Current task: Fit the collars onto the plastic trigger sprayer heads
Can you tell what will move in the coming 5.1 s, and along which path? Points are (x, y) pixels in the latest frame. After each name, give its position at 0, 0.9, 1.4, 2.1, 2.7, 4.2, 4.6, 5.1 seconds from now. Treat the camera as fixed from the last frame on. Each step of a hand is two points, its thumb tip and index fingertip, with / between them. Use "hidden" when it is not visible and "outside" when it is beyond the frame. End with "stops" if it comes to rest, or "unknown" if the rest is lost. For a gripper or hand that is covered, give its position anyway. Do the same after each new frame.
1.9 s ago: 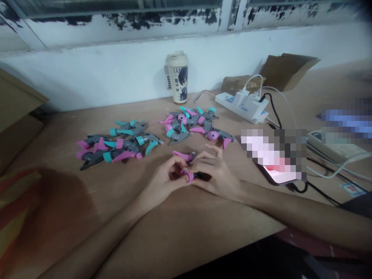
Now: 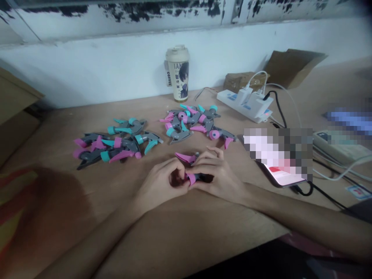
pink and grey trigger sprayer head: (196, 174) (197, 171) (199, 168) (198, 170) (199, 166) (199, 161) (199, 162) (201, 158)
left hand: (183, 180)/(181, 181) (182, 174)/(183, 177) (188, 177)/(187, 176) (184, 180)/(185, 178) (184, 174)/(185, 175) (187, 169)/(188, 166) (187, 169)/(188, 169) (187, 170)/(191, 163)
right hand: (190, 185)/(187, 177) (189, 180)/(187, 173) (191, 182)/(188, 171) (191, 182)/(189, 174) (190, 175)/(189, 168) (189, 174)/(190, 162) (189, 173)/(190, 162) (190, 168)/(192, 157)

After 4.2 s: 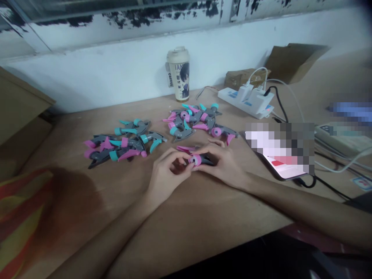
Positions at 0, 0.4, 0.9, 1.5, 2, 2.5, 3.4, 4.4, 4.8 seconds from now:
pink and grey trigger sprayer head: (202, 158) (202, 159) (203, 155) (204, 157) (165, 119) (139, 134) (145, 134) stops
teal and grey trigger sprayer head: (183, 133) (183, 133) (183, 133) (183, 133) hidden hidden (163, 138) (197, 161) (198, 161)
left hand: (190, 165)/(191, 162) (191, 164)/(191, 165) (191, 165)/(194, 158) (195, 172)/(197, 166) (188, 166)/(185, 169) (186, 167)/(184, 169) (187, 168)/(187, 170) (191, 167)/(192, 157) (193, 167)/(194, 157)
right hand: (193, 169)/(193, 157) (193, 168)/(193, 158) (194, 163)/(195, 153) (195, 166)/(195, 157) (146, 127)/(151, 117) (122, 146)/(128, 128) (151, 144)/(165, 143) (193, 171)/(188, 160) (194, 170)/(191, 162)

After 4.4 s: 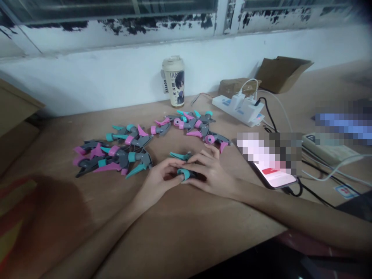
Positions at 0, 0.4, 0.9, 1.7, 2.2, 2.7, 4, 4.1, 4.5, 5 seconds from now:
left hand: (184, 177)/(185, 166) (187, 177)/(188, 167) (186, 177)/(186, 167) (180, 174)/(181, 176) (178, 173)/(180, 175) (174, 167)/(175, 171) (182, 172)/(183, 171) stops
right hand: (187, 181)/(182, 170) (187, 180)/(184, 172) (186, 179)/(184, 171) (187, 173)/(187, 170) (187, 173)/(187, 169) (186, 175)/(189, 167) (187, 176)/(185, 164) stops

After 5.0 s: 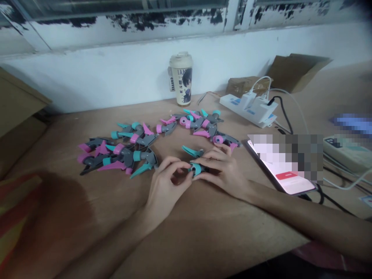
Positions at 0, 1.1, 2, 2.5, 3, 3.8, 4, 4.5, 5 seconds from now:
teal and grey trigger sprayer head: (200, 165) (199, 165) (189, 139) (180, 147) (172, 155) stops
pink and grey trigger sprayer head: (228, 141) (228, 141) (228, 141) (228, 141) (225, 141) (203, 177) (202, 182) (204, 188) (204, 187)
left hand: (189, 173)/(191, 171) (185, 168)/(191, 174) (183, 170)/(183, 180) (187, 180)/(186, 180) (188, 179)/(188, 181) (189, 175)/(190, 159) (194, 183)/(196, 170) (195, 189)/(198, 175) (198, 185)/(199, 174)
right hand: (196, 176)/(193, 164) (197, 176)/(194, 164) (184, 147)/(185, 136) (108, 176)/(113, 144) (221, 144)/(218, 133) (195, 179)/(193, 169) (193, 189)/(191, 175) (194, 200)/(194, 181) (192, 198)/(194, 182)

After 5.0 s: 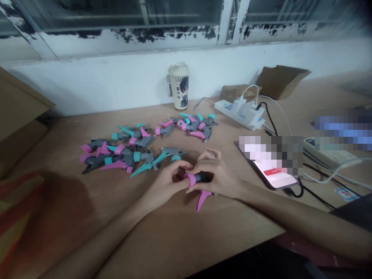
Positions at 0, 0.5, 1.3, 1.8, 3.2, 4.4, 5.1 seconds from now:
pink and grey trigger sprayer head: (199, 181) (199, 179) (203, 174) (199, 173) (200, 171) (154, 151) (168, 150)
left hand: (194, 181)/(194, 171) (190, 175)/(187, 169) (182, 170)/(184, 173) (184, 170)/(184, 171) (187, 170)/(193, 170) (202, 200)/(195, 205) (202, 199)/(195, 205)
right hand: (189, 192)/(190, 178) (191, 181)/(192, 175) (192, 179)/(196, 168) (192, 182)/(191, 168) (192, 179)/(191, 165) (136, 150)/(150, 145) (152, 134)/(158, 136)

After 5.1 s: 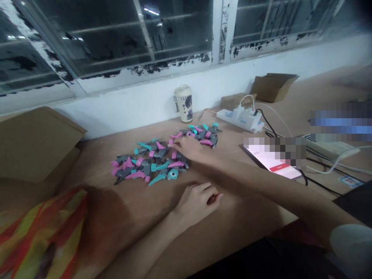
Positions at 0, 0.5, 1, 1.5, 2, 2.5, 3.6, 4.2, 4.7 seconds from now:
pink and grey trigger sprayer head: (177, 141) (177, 142) (183, 138) (214, 168) (214, 176) (215, 178) stops
left hand: (219, 196)/(214, 202) (219, 197)/(215, 201) (212, 187)/(211, 193) (206, 175)/(203, 168) (211, 182)/(210, 172) (212, 184)/(211, 174) (208, 184)/(213, 174) (210, 182)/(210, 175) (207, 183)/(209, 183)
right hand: (170, 145)/(173, 146) (170, 145)/(171, 141) (178, 137)/(179, 140) (212, 175)/(210, 166) (212, 183)/(211, 178) (212, 186)/(210, 180) (213, 184)/(212, 179) stops

